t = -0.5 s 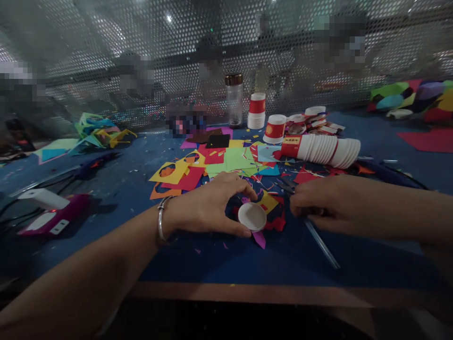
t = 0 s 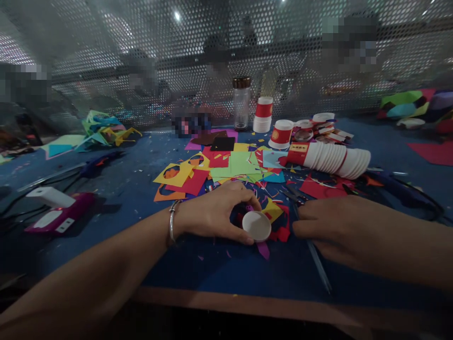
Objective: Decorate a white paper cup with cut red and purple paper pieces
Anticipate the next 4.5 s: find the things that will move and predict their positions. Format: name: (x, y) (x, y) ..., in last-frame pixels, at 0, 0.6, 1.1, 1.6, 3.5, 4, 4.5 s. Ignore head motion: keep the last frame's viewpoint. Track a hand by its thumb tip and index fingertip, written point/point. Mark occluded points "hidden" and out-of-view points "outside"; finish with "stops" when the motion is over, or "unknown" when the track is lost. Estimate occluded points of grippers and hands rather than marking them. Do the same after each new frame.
clear pen with black tip: (318, 262) (327, 208) (303, 216) (292, 218) (292, 212) (273, 203) (274, 194)
left hand: (259, 250)/(260, 217) (255, 250)/(261, 217) (253, 247)/(262, 215) stops

